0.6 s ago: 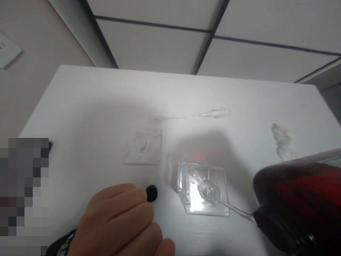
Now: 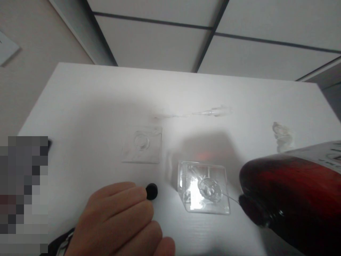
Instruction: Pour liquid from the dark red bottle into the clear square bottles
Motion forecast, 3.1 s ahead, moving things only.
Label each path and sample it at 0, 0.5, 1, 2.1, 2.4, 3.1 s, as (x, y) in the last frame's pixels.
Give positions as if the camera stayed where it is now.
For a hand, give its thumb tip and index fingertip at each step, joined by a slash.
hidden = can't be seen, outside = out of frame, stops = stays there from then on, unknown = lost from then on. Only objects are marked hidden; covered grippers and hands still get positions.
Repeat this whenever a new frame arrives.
dark red bottle: hidden (332, 234) (300, 212) (290, 200) (291, 201) outside
clear square bottle: (204, 187) (204, 187) (201, 184) (203, 149) stops
clear square bottle: (143, 145) (143, 145) hidden (141, 153) (152, 172) (211, 224)
left hand: (164, 227)/outside (185, 232)/(174, 221) (190, 200)/(225, 155) (134, 164)/(128, 118) (143, 183)/(136, 136) (176, 217)/(168, 171)

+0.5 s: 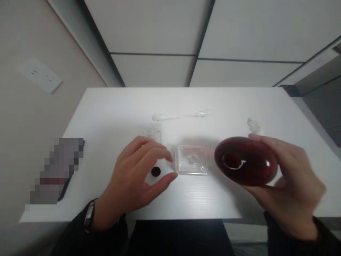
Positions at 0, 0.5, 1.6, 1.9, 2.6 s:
dark red bottle: (246, 161) (258, 173) (256, 170) (257, 170) (283, 195)
clear square bottle: (192, 160) (191, 161) (192, 139) stops
clear square bottle: (151, 134) hidden (149, 142) (156, 150) (198, 185)
left hand: (173, 166)/(168, 163) (183, 171)/(202, 137) (144, 150)/(139, 120) (150, 158)/(145, 129) (173, 182)/(166, 148)
right hand: (231, 166)/(260, 137) (243, 184)/(266, 155) (243, 178)/(258, 153) (244, 178)/(259, 153) (263, 198)/(315, 180)

